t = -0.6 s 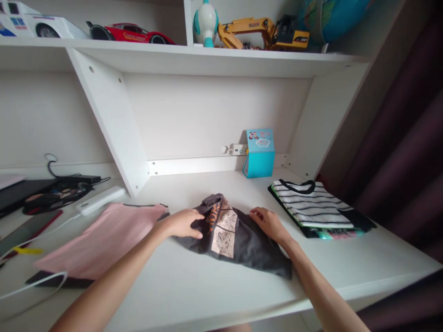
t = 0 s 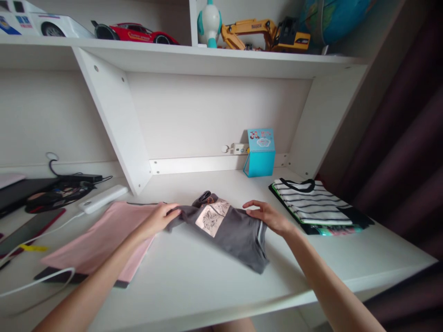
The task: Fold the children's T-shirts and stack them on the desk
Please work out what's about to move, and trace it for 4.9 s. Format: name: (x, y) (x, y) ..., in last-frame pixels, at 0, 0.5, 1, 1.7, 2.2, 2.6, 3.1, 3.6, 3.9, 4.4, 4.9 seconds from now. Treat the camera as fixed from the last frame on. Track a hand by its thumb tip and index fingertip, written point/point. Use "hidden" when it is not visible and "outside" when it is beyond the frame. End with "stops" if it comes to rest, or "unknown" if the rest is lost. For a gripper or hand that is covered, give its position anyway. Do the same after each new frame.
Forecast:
dark gray printed T-shirt: (225, 229) (210, 240) (219, 229) (220, 238) (212, 240) (224, 243) (221, 241) (220, 234) (218, 238) (212, 235) (218, 233)
left hand: (183, 211)/(186, 211) (186, 224)/(185, 217) (186, 232)/(177, 238) (210, 197)/(211, 196) (185, 196)/(183, 189) (211, 207)/(206, 195) (210, 208)/(204, 195) (199, 198)/(190, 190) (197, 199)/(189, 191) (175, 193)/(170, 189) (162, 194)/(159, 195)
right hand: (248, 210)/(246, 208) (233, 200)/(232, 194) (251, 186)/(251, 182) (223, 219)/(228, 203) (223, 220)/(228, 204) (258, 236)/(258, 212) (228, 203)/(231, 194) (236, 186)/(239, 180) (218, 207)/(220, 195) (213, 248)/(215, 225) (155, 302)/(155, 293)

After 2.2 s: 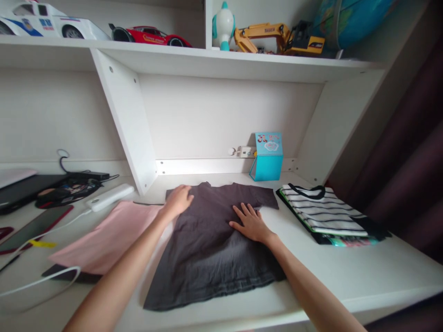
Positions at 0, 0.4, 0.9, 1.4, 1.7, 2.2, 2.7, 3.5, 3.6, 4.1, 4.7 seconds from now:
dark gray printed T-shirt: (218, 243) (230, 247) (227, 245) (225, 238) (223, 242) (217, 239) (224, 236) (239, 235) (240, 235) (240, 234) (237, 239)
left hand: (192, 197)/(189, 190) (217, 210)/(212, 198) (217, 210)/(210, 197) (205, 200)/(196, 191) (203, 201)/(195, 192) (181, 193)/(175, 189) (167, 194)/(164, 195) (214, 174)/(211, 171) (215, 175)/(213, 173) (213, 197)/(212, 190) (213, 201)/(213, 194)
right hand: (229, 224)/(234, 207) (267, 242)/(266, 217) (235, 206)/(237, 197) (243, 189)/(246, 183) (224, 210)/(226, 198) (220, 253)/(221, 229) (161, 307)/(162, 297) (226, 285)/(224, 285) (228, 283)/(224, 281) (208, 298)/(207, 259) (264, 195)/(268, 193)

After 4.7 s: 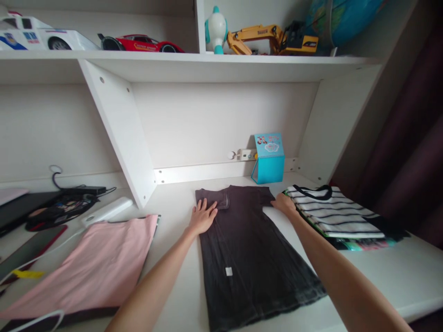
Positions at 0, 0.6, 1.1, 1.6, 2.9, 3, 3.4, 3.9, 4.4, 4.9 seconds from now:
dark gray printed T-shirt: (246, 249) (239, 252) (240, 254) (231, 253) (232, 254) (232, 253) (228, 248) (231, 249) (233, 253) (233, 253)
left hand: (217, 210)/(216, 202) (210, 205)/(205, 194) (212, 206)/(213, 199) (216, 212)/(220, 207) (228, 199)/(228, 197) (239, 203)/(237, 195) (242, 201)/(236, 190) (238, 215)/(228, 200) outside/(250, 308) (218, 279)/(229, 269)
right hand: (270, 199)/(274, 197) (219, 185)/(223, 182) (274, 243)/(276, 239) (264, 298)/(256, 295) (256, 271)/(249, 246) (256, 272)/(249, 246) (254, 277)/(247, 248) (254, 277)/(247, 248) (273, 321)/(255, 273) (286, 259)/(269, 250)

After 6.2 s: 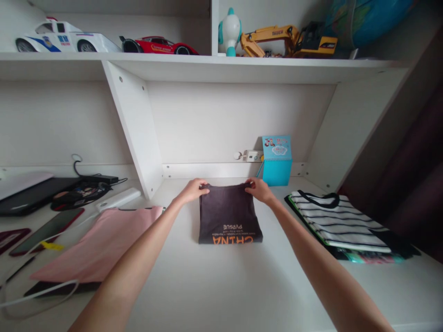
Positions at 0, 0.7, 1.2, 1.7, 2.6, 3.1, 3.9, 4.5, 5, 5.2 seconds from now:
dark gray printed T-shirt: (229, 214) (232, 237) (226, 233) (225, 233) (286, 217) (356, 216) (336, 222) (347, 222) stops
pink lettered T-shirt: (107, 243) (107, 243) (107, 243) (107, 243) (107, 243) (107, 243) (137, 232) (168, 220) (223, 223) (231, 226)
left hand: (209, 192)/(208, 190) (239, 228)/(233, 210) (240, 232)/(240, 220) (208, 225)/(205, 212) (260, 216)/(259, 196) (324, 215)/(308, 193) unknown
right hand: (246, 188)/(247, 184) (253, 221)/(247, 208) (223, 283)/(217, 257) (245, 230)/(244, 220) (306, 206)/(303, 201) (381, 204)/(382, 198) (319, 213)/(317, 208) (236, 219)/(236, 223) (287, 197)/(291, 203) (301, 215)/(307, 225)

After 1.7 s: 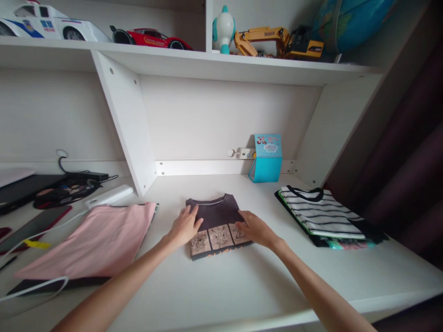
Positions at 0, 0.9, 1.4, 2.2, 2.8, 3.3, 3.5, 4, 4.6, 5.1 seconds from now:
dark gray printed T-shirt: (217, 225) (273, 208) (334, 207) (319, 213) (327, 210) stops
pink lettered T-shirt: (100, 241) (100, 241) (100, 241) (130, 227) (161, 213) (215, 216) (224, 219) (274, 184) (221, 243) (216, 256)
left hand: (202, 219)/(198, 208) (250, 209)/(250, 191) (309, 207)/(296, 188) unknown
right hand: (237, 223)/(236, 214) (293, 200)/(291, 195) (357, 196)/(358, 192) (304, 206)/(303, 202) (228, 211)/(228, 214) (275, 190)/(279, 196) (288, 206)/(293, 216) (346, 207)/(338, 211) (267, 217)/(261, 217) (237, 210)/(232, 205)

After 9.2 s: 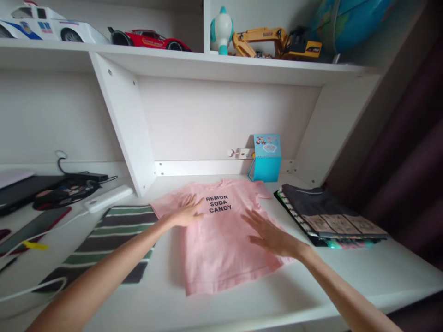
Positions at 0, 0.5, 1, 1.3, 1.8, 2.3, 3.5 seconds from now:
pink lettered T-shirt: (223, 231) (229, 227) (234, 215) (222, 204) (231, 197) (234, 162) (215, 239)
left hand: (206, 215)/(204, 199) (204, 220)/(203, 207) (233, 291)/(229, 267) (225, 225)/(222, 231) (154, 148)/(154, 149) (159, 147)/(167, 143) (194, 214)/(192, 202)
right hand: (248, 237)/(243, 216) (189, 290)/(176, 274) (203, 210)/(198, 210) (227, 146)/(221, 138) (307, 112)/(307, 112) (339, 158)/(344, 159) (247, 197)/(254, 191)

